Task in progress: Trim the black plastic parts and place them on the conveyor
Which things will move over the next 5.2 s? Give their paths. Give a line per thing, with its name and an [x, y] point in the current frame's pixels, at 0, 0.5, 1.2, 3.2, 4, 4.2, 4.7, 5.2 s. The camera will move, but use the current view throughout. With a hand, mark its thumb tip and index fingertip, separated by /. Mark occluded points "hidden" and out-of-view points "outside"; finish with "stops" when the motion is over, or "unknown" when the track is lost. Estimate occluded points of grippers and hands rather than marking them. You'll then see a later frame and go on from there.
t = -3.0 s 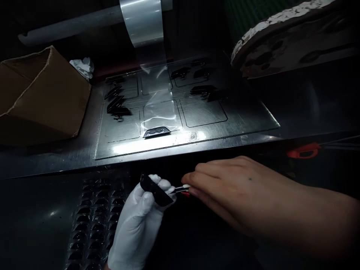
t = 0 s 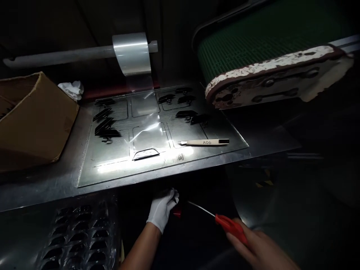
white-handled trimming knife: [205, 142] [205, 142] [205, 142] [209, 143] [173, 148] [202, 144] [189, 140] [200, 136]
red air blow gun: [232, 228] [224, 213] [294, 174] [275, 165] stops
black trapezoid plastic part: [175, 195] [171, 192] [183, 209] [146, 143] stops
black trapezoid plastic part: [146, 154] [146, 154] [146, 154] [146, 154] [146, 154] [146, 154] [152, 157] [127, 218]
left hand: [172, 189]/[173, 189] [166, 186]/[167, 187] [194, 205]/[190, 200] [109, 158]/[112, 151] [131, 149]/[134, 149] [131, 150]/[132, 148] [143, 156]/[150, 158] [127, 234]/[125, 234]
right hand: [233, 237]/[229, 225] [224, 217]/[220, 208] [282, 172]/[278, 169] [211, 140]/[208, 136] [172, 137]/[162, 136] [207, 134]/[194, 133] [206, 141]/[192, 132] [120, 251]/[132, 244]

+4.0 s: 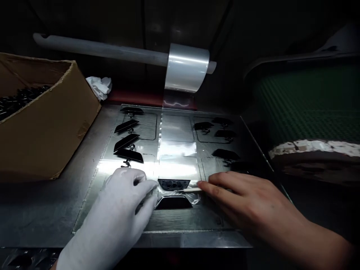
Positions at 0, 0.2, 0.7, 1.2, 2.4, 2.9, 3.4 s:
white-handled trimming knife: [197, 188] [233, 194] [217, 183] [229, 183] stops
black trapezoid plastic part: [174, 202] [174, 202] [180, 211] outside [87, 234] hidden hidden
left hand: [157, 193]/[158, 191] [158, 198]/[158, 191] [177, 218]/[182, 217] outside [90, 236]/[88, 239] [95, 226]/[90, 225] outside
right hand: [217, 194]/[201, 185] [267, 206]/[243, 194] [256, 210]/[239, 190] outside [156, 264]/[155, 259] [181, 256]/[176, 250] [183, 254]/[177, 248]

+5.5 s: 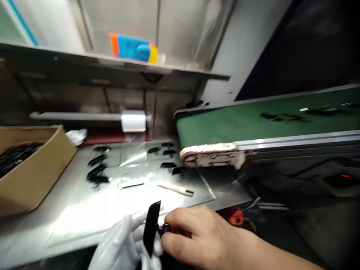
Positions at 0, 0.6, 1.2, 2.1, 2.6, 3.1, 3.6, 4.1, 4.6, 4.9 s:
white-handled trimming knife: [176, 190] [176, 190] [176, 190] [176, 190] [176, 190] [156, 213] outside outside outside outside
black trapezoid plastic part: [151, 227] outside outside hidden hidden hidden outside outside outside outside
small curled black plastic sprue: [164, 229] outside outside hidden hidden hidden hidden hidden hidden hidden
left hand: [128, 220]/[157, 224] outside/[136, 264] outside/[138, 267] unknown
right hand: [175, 242]/[167, 240] outside outside unknown

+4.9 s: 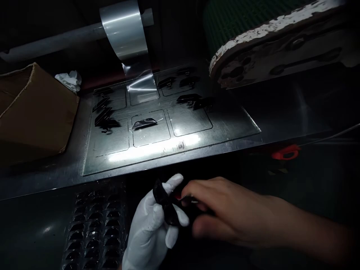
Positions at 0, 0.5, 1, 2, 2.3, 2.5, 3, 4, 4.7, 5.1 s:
white-handled trimming knife: [190, 200] [185, 186] [181, 184] [179, 191] [180, 197] [178, 185] [175, 183] [175, 192] [170, 194] [177, 196]
black trapezoid plastic part: [165, 202] [180, 207] [172, 208] [165, 205] [163, 203] [161, 206] [162, 215] [149, 207] [152, 203] [153, 199]
left hand: [161, 201]/[175, 181] [186, 205]/[190, 195] [176, 201]/[184, 200] [167, 202]/[175, 188] [163, 199]/[173, 186] [157, 202]/[172, 190] [160, 207]/[177, 195] [144, 205]/[158, 185] [152, 201]/[160, 184] [152, 196]/[154, 183]
right hand: [188, 222]/[184, 203] [196, 190]/[181, 178] [190, 188]/[179, 176] [184, 198]/[180, 199] [186, 202]/[187, 208] [184, 192]/[173, 187] [182, 187]/[170, 177] [183, 205]/[171, 200] [178, 199]/[168, 193] [190, 197]/[183, 199]

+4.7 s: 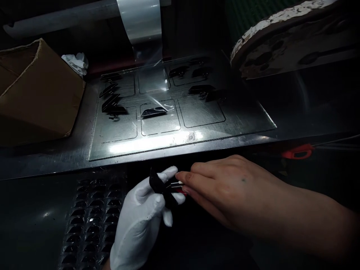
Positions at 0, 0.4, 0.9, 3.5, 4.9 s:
white-handled trimming knife: [178, 184] [183, 187] [185, 190] [224, 121] [224, 121]
red air blow gun: [298, 153] [298, 153] [298, 153] [226, 192] [308, 149]
black trapezoid plastic part: [163, 191] [163, 187] [159, 184] [179, 173] [146, 176]
left hand: [164, 188]/[170, 172] [163, 183]/[164, 172] [157, 181]/[158, 170] [178, 173]/[178, 170] [151, 180]/[153, 165]
right hand: [191, 188]/[179, 182] [201, 188]/[193, 189] [205, 194]/[197, 195] [226, 190]/[225, 193] [161, 183]/[158, 187]

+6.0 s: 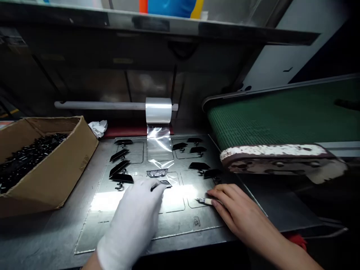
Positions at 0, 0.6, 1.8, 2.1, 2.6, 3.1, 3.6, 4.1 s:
white-handled trimming knife: [209, 202] [223, 205] [167, 210] [212, 206] [198, 200] [200, 201] [202, 204] [203, 213]
black trapezoid plastic part: [161, 185] [166, 193] [157, 224] [157, 224] [166, 227] [164, 224] [165, 267] outside
left hand: [160, 199]/[167, 196] [166, 196]/[166, 196] [143, 216]/[142, 219] [144, 220]/[145, 217] [162, 237]/[165, 231] [158, 228]/[158, 232] outside/[156, 269] outside
right hand: [213, 199]/[207, 194] [229, 210]/[229, 213] [180, 213]/[167, 207] [228, 208]/[214, 203] [216, 206]/[201, 192] [217, 206]/[202, 193] [218, 207]/[204, 194] outside

